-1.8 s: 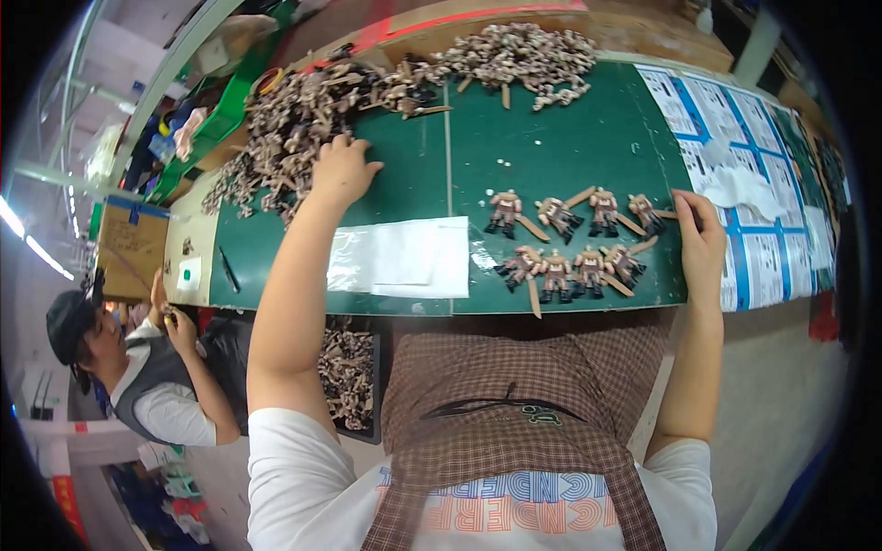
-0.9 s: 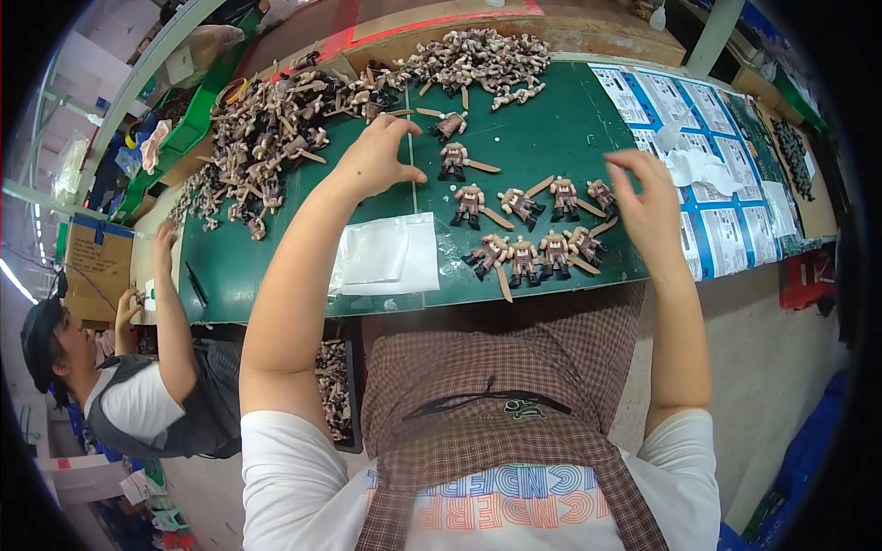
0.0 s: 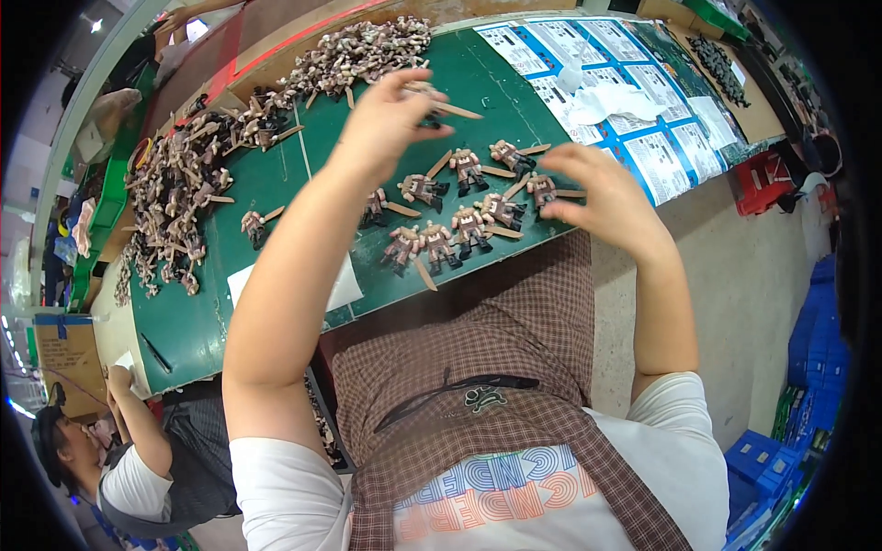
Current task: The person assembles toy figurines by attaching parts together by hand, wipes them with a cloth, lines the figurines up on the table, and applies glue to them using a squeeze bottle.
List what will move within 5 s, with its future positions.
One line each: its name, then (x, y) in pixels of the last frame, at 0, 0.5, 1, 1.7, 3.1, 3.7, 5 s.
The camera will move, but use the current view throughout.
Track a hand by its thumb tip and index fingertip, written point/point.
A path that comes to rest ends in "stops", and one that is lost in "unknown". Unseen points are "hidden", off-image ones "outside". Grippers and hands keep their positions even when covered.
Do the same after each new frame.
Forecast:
brown toy figurine with sword: (425, 105) (584, 157) (567, 176) stops
brown toy figurine with sword: (255, 227) (255, 227) (248, 223) (479, 130) hidden hidden hidden
brown toy figurine with sword: hidden hidden hidden hidden (315, 143) (349, 144) (368, 168)
brown toy figurine with sword: hidden hidden hidden hidden hidden (265, 154) (419, 123)
left hand: (435, 91)/(429, 76) (537, 146)/(526, 127) (261, 228)/(240, 206) (456, 191)/(454, 117) (281, 158)/(270, 137) (280, 162)/(268, 148) (304, 133)/(290, 112)
right hand: (553, 213)/(545, 167) (602, 166)/(594, 146) (617, 158)/(599, 147) (502, 137)/(487, 117) (341, 144)/(319, 131) (360, 161)/(341, 140) (438, 132)/(404, 113)

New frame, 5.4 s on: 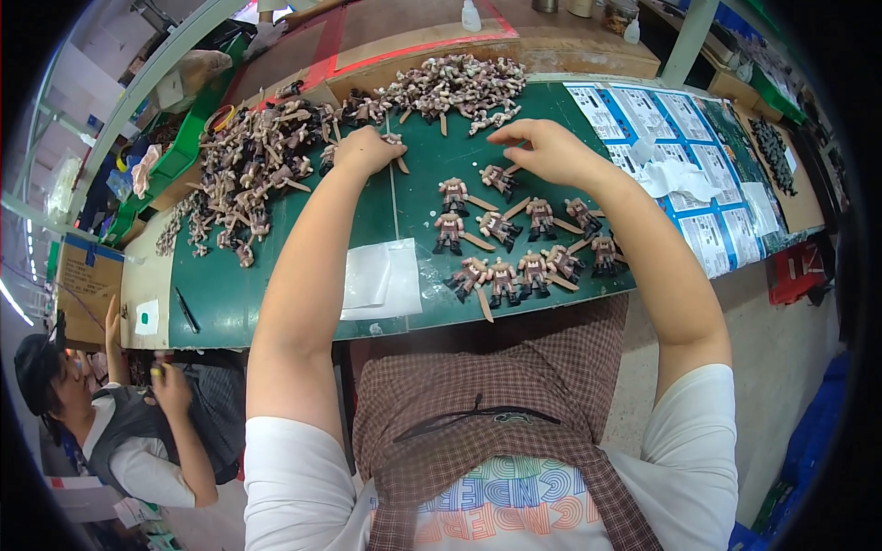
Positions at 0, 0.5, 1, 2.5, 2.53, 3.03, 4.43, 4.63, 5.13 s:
brown toy figurine with sword: (390, 143) (556, 149) (557, 180) stops
translucent glue squeeze bottle: (644, 152) (644, 152) (644, 152) (705, 293) (705, 293) (700, 294) (684, 298) (680, 297) (676, 298)
left hand: (403, 150)/(374, 142) (525, 141)/(511, 142) (448, 321)/(460, 281) (401, 339)/(405, 312) (403, 338)/(407, 311) (403, 375)/(404, 342) (409, 338)/(407, 322) (412, 337)/(413, 322) (401, 347)/(403, 329)
right hand: (510, 154)/(491, 136) (549, 155)/(541, 134) (656, 140)/(684, 125) (688, 305)/(704, 282) (687, 306)/(704, 282) (676, 308)/(699, 277) (667, 315)/(680, 282) (659, 314)/(676, 281) (650, 322)/(669, 276)

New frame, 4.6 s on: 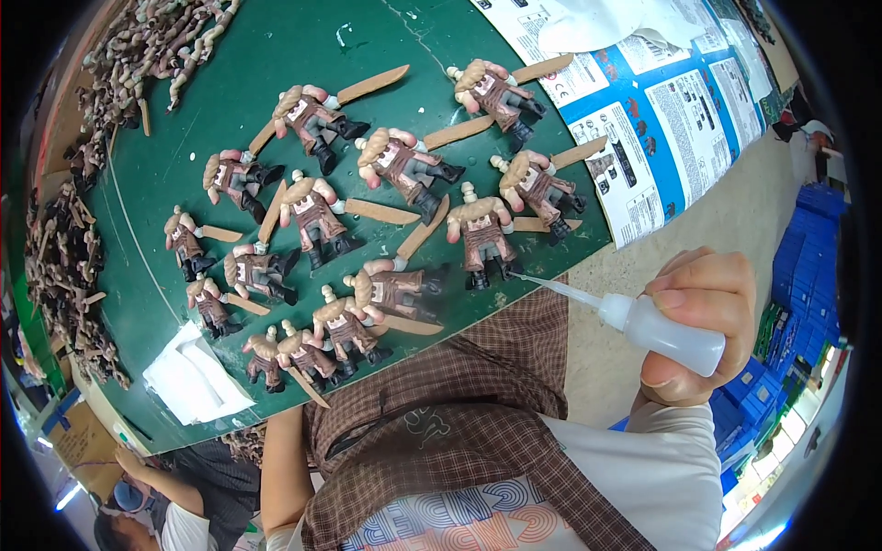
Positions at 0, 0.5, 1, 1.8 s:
translucent glue squeeze bottle: (666, 332) (657, 336) (673, 334) (603, 365)
right hand: (614, 390)/(663, 298) (595, 389)/(648, 305) (625, 427)/(663, 294) (529, 424)/(580, 332)

